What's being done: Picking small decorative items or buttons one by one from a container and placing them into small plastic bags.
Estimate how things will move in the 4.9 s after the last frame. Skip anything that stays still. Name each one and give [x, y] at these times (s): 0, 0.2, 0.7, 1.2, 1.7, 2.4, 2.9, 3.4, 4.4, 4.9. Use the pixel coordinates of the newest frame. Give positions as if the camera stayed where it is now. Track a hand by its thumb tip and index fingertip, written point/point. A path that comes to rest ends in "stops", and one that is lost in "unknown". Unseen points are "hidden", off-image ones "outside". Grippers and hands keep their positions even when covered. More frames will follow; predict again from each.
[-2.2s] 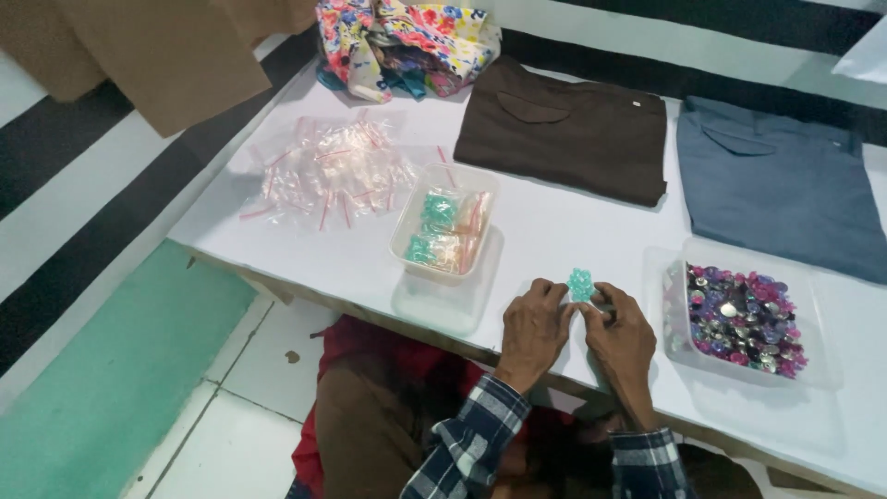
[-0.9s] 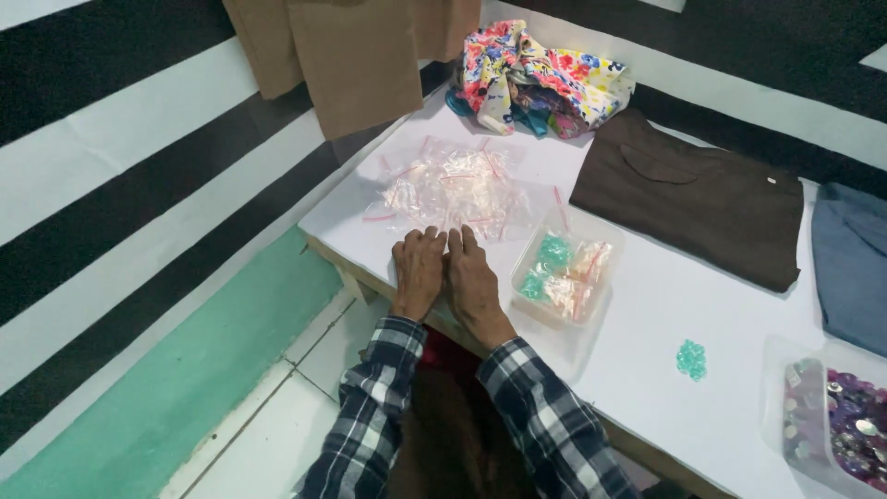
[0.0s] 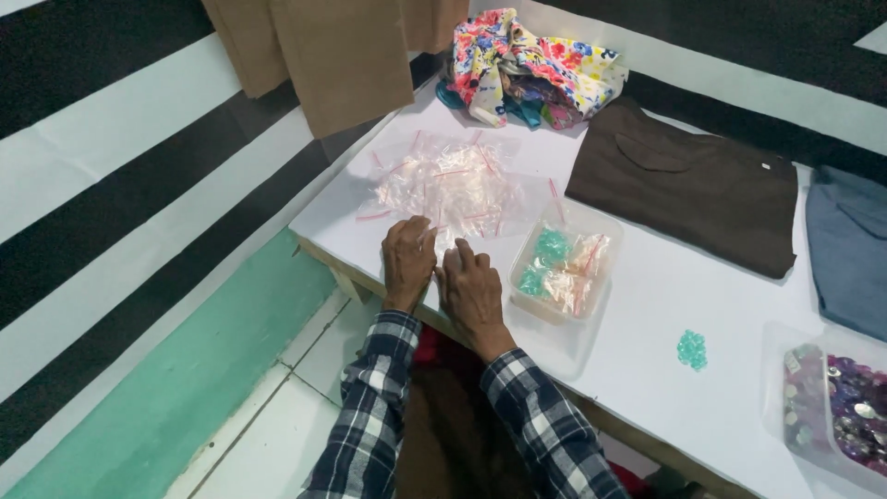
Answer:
small clear zip bag: [446, 241] [455, 259] [470, 315] [650, 366] [729, 366] [737, 355] [718, 346] [707, 339] [731, 375] [744, 389]
left hand: [433, 230]/[431, 223] [435, 234]/[429, 218] [451, 248]/[462, 250] [642, 362]/[642, 359] [707, 377]/[687, 344] [718, 380]/[724, 364] [736, 387]/[724, 380] [703, 368]/[704, 375] [715, 366]/[742, 354] [731, 386]/[730, 386]
right hand: [437, 268]/[449, 257] [430, 301]/[449, 277] [489, 326]/[487, 314] [670, 379]/[664, 357] [743, 392]/[750, 387] [766, 387]/[758, 365] [749, 373]/[748, 352] [741, 376]/[751, 356] [749, 400]/[731, 391] [763, 403]/[761, 391]

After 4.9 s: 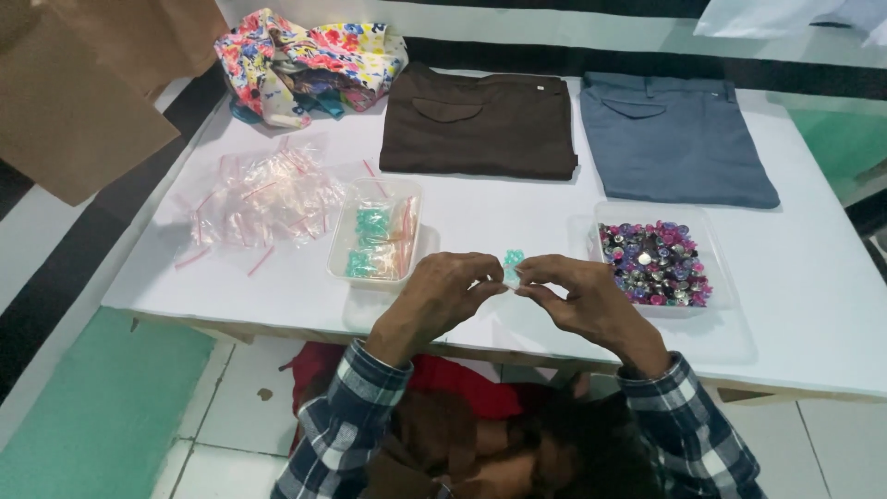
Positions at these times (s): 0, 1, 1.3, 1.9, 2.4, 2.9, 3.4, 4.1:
small clear zip bag: [509, 287] [487, 262] [479, 260] [483, 262] [492, 262] [479, 267] [476, 264] [487, 262]
small teal button: hidden hidden [525, 269] [525, 257] [506, 251] [470, 281] hidden hidden
small teal button: hidden hidden hidden hidden hidden hidden [525, 263] [508, 252]
left hand: [499, 288]/[500, 288] [474, 266]/[477, 263] [463, 265]/[468, 262] [471, 266]/[478, 257] [488, 268]/[493, 257] [478, 266]/[480, 257] stops
right hand: [525, 292]/[517, 283] [536, 268]/[530, 247] [526, 277]/[526, 260] [518, 268]/[525, 247] [505, 261]/[501, 240] [523, 246]/[512, 228] [531, 268]/[525, 256] [512, 259]/[506, 245]

